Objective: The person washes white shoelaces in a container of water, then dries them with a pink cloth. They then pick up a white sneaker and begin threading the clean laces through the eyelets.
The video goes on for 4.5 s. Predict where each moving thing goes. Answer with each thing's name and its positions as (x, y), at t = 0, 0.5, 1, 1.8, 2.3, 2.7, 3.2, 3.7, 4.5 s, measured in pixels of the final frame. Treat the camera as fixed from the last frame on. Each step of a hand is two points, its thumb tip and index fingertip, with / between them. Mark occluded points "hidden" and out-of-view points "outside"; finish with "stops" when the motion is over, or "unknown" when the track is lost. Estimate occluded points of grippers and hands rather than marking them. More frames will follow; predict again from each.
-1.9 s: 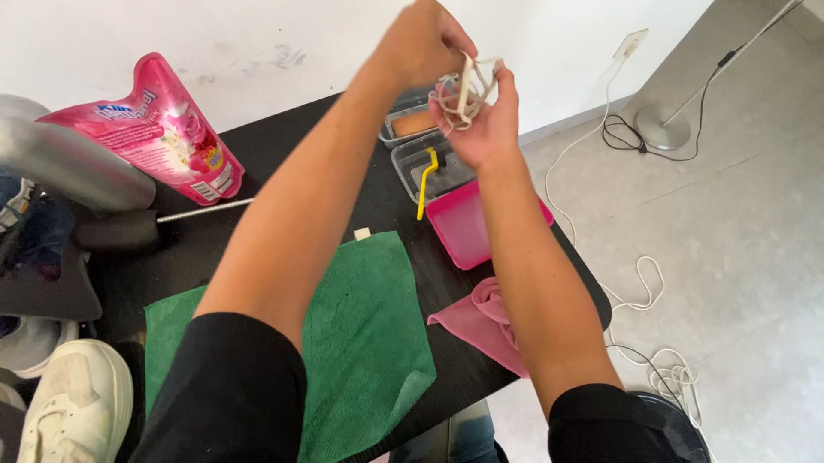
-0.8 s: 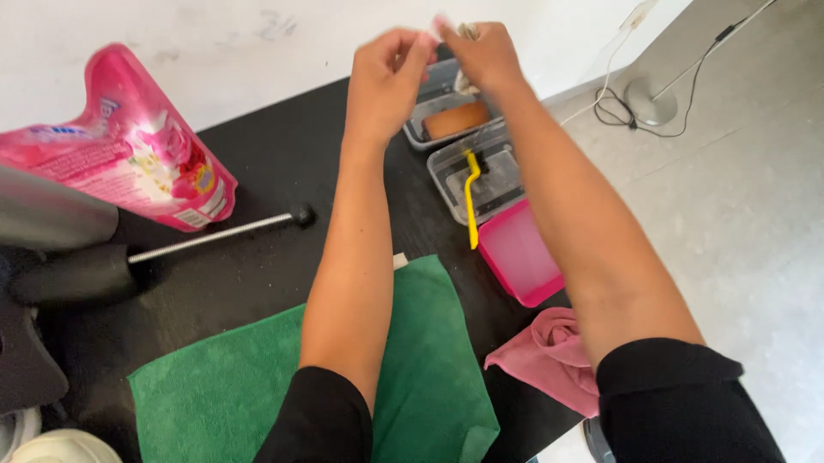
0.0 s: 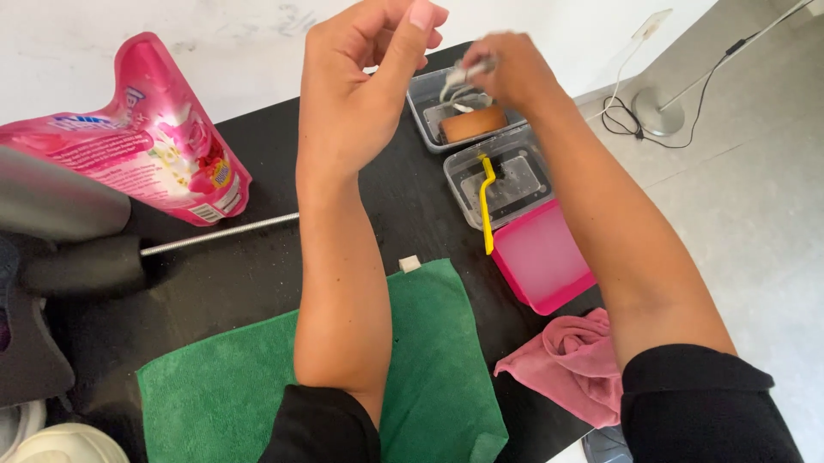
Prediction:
white shoelace: (461, 82) (453, 99) (457, 94) (451, 96) (444, 103) (462, 91) (463, 88) (470, 81) (487, 81)
left hand: (420, 12)/(445, 21) (436, 13)/(457, 30) (440, 21)/(456, 34) (452, 47)/(455, 66) (447, 30)/(447, 68) (450, 30)/(457, 63) (462, 43)/(469, 64) (460, 47)/(467, 69) (445, 28)/(453, 94)
right hand: (470, 78)/(464, 71) (442, 113)/(469, 95) (469, 93)/(465, 83) (459, 74)/(468, 97) (450, 119)/(467, 111) (472, 86)/(455, 96) (460, 67)/(479, 82) (479, 101)/(477, 95) (444, 33)/(475, 93)

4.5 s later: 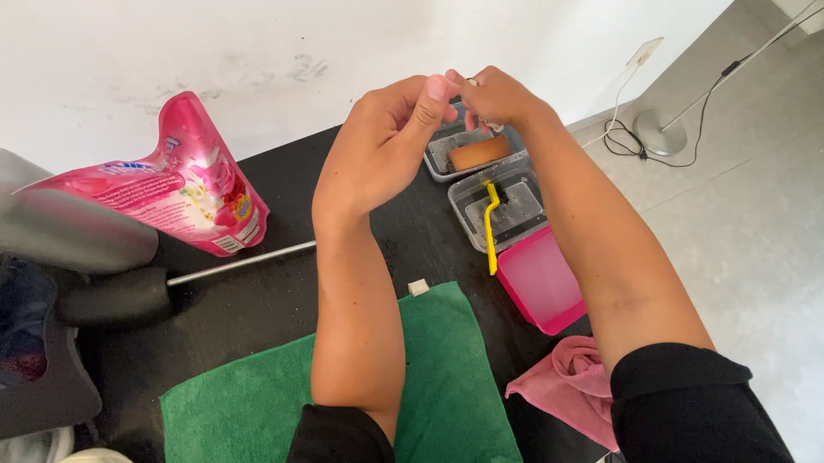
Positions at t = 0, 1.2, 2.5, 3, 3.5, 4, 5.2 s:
white shoelace: (485, 116) (472, 114) (483, 88) (492, 93) (502, 98) (513, 104) (550, 267)
left hand: (440, 82)/(452, 133) (386, 75)/(478, 100) (412, 62)/(474, 92) (407, 61)/(477, 99) (416, 63)/(477, 109) (472, 91)/(489, 116) (583, 193)/(546, 186)
right hand: (444, 75)/(475, 126) (449, 107)/(440, 101) (477, 43)/(476, 81) (481, 33)/(488, 85) (478, 33)/(479, 85) (498, 115)/(495, 79) (558, 261)/(544, 255)

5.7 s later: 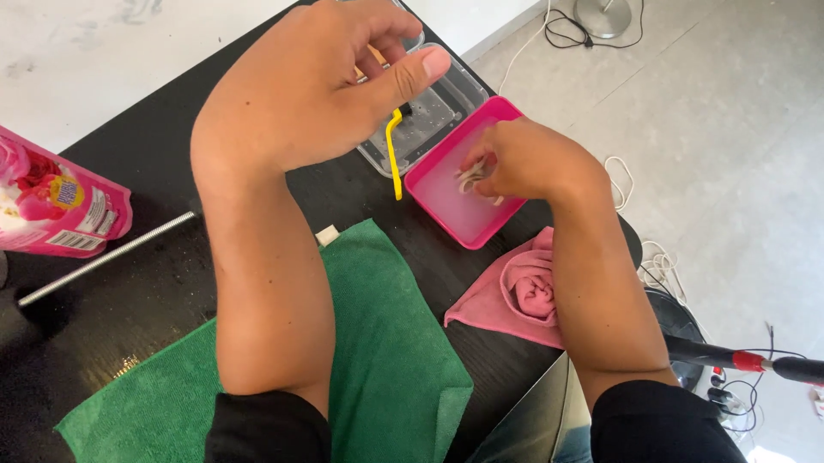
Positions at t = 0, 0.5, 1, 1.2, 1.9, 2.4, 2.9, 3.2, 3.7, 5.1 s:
white shoelace: (476, 176) (484, 167) (505, 141) (495, 108) outside outside outside outside outside outside
left hand: (437, 59)/(412, 71) (474, 87)/(455, 75) (367, 18)/(364, 61) (320, 5)/(337, 49) outside/(276, 42) (269, 3)/(289, 64) (271, 5)/(288, 69) (282, 6)/(244, 70) outside outside
right hand: (483, 189)/(464, 179) (485, 172)/(477, 159) (521, 141)/(494, 127) (498, 104)/(484, 87) outside outside outside/(338, 10) (309, 16)/(351, 5) (337, 3)/(343, 5) outside

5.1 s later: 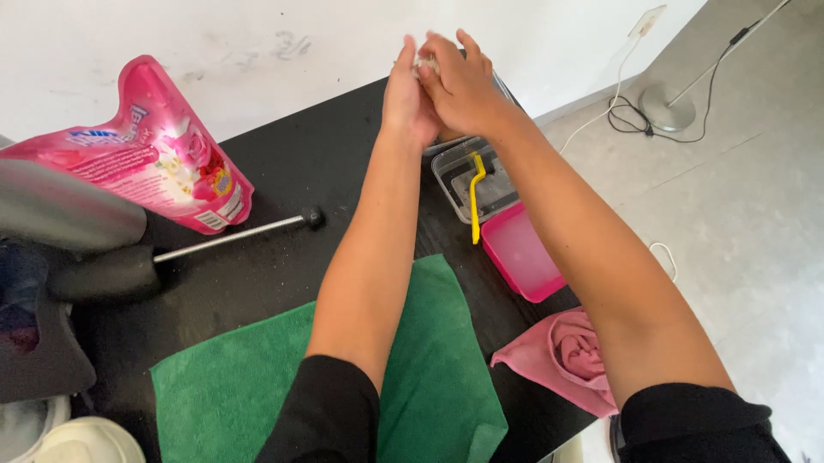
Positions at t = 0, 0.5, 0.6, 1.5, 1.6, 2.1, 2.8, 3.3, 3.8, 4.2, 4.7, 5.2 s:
white shoelace: (424, 66) (453, 38) (458, 39) (454, 99) hidden hidden hidden hidden hidden hidden hidden hidden
left hand: (410, 38)/(450, 45) (457, 27)/(448, 63) (461, 30)/(454, 62) (467, 60)/(470, 77) (470, 57)/(473, 67) (477, 28)/(443, 70) (469, 48)/(465, 77) (468, 41)/(467, 83) (488, 52)/(457, 79) (486, 47)/(452, 71) (483, 53)/(466, 87) (478, 58)/(450, 89)
right hand: (424, 66)/(421, 49) (555, 68)/(541, 66) (586, 62)/(568, 62) (539, 87)/(512, 113) (536, 90)/(508, 115) (550, 78)/(498, 119) (525, 148)/(506, 109) (532, 132)/(521, 99) (524, 184)/(584, 101) (527, 171)/(575, 134) (541, 146)/(545, 108) (640, 140)/(528, 121)

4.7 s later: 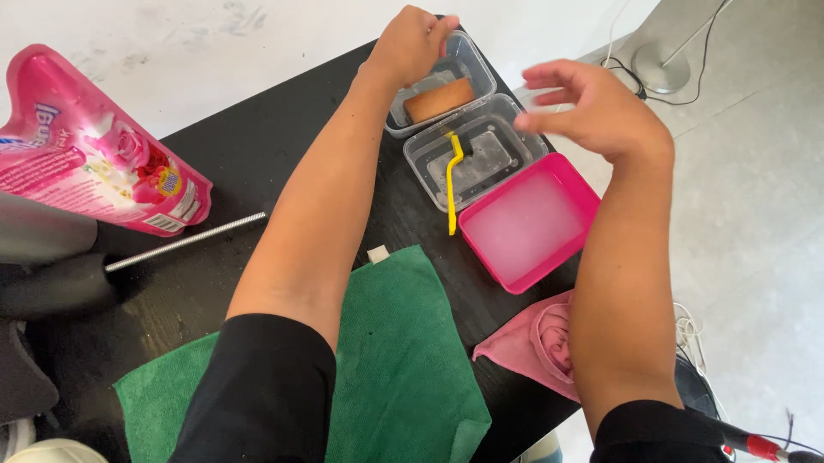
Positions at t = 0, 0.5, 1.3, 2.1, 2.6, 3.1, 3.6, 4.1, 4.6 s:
white shoelace: hidden hidden hidden hidden hidden hidden (420, 59) (348, 375) outside
pink cloth: (536, 341) (536, 341) (536, 341) (536, 341) (536, 341) (536, 341) (536, 341) (536, 341) (539, 364)
left hand: (454, 17)/(437, 57) (450, 22)/(421, 60) outside/(415, 36) outside/(414, 40) outside/(413, 28) outside/(408, 32) (427, 18)/(434, 39) (336, 339)/(380, 322) outside
right hand: (518, 124)/(522, 79) (623, 118)/(503, 96) (517, 89)/(505, 118) (580, 68)/(521, 108) (584, 65)/(521, 104) (576, 77)/(552, 120) (609, 66)/(547, 73) (561, 387)/(567, 315) (562, 393)/(554, 377)

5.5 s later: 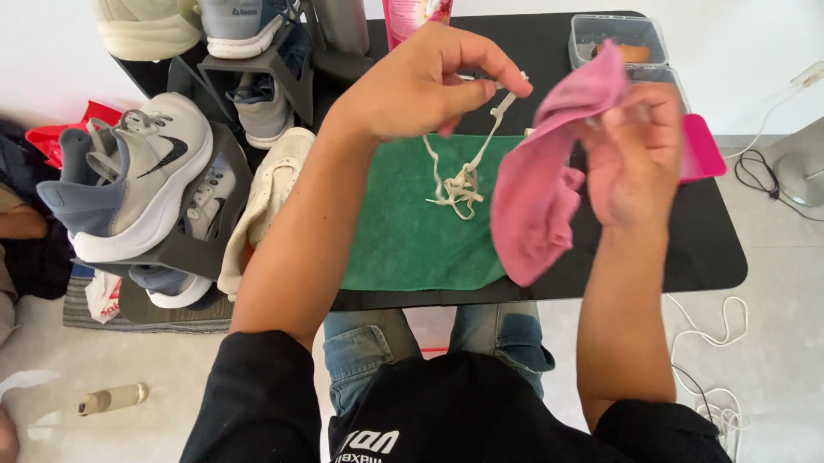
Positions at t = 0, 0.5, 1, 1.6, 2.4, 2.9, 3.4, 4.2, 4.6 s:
white shoelace: (460, 180) (464, 198) (455, 196) (435, 186) (447, 208) (456, 204) (456, 203) (465, 206) (460, 196)
pink cloth: (547, 174) (524, 185) (587, 143) (528, 195) (531, 209) (516, 185) (506, 194) (511, 194) (506, 202)
left hand: (492, 89)/(523, 94) (512, 44)/(543, 48) (455, 69)/(483, 58) (406, 59)/(416, 122) (450, 56)/(458, 54) (507, 130)/(518, 100) (512, 132)/(513, 119) (507, 103)/(508, 105) (464, 65)/(468, 70)
right hand: (606, 113)/(626, 109) (556, 90)/(562, 103) (586, 27)/(593, 25) (508, 105)/(500, 105) (525, 147)/(514, 150) (548, 95)/(534, 77) (519, 131)/(521, 107) (499, 132)/(518, 107) (492, 154)/(511, 132)

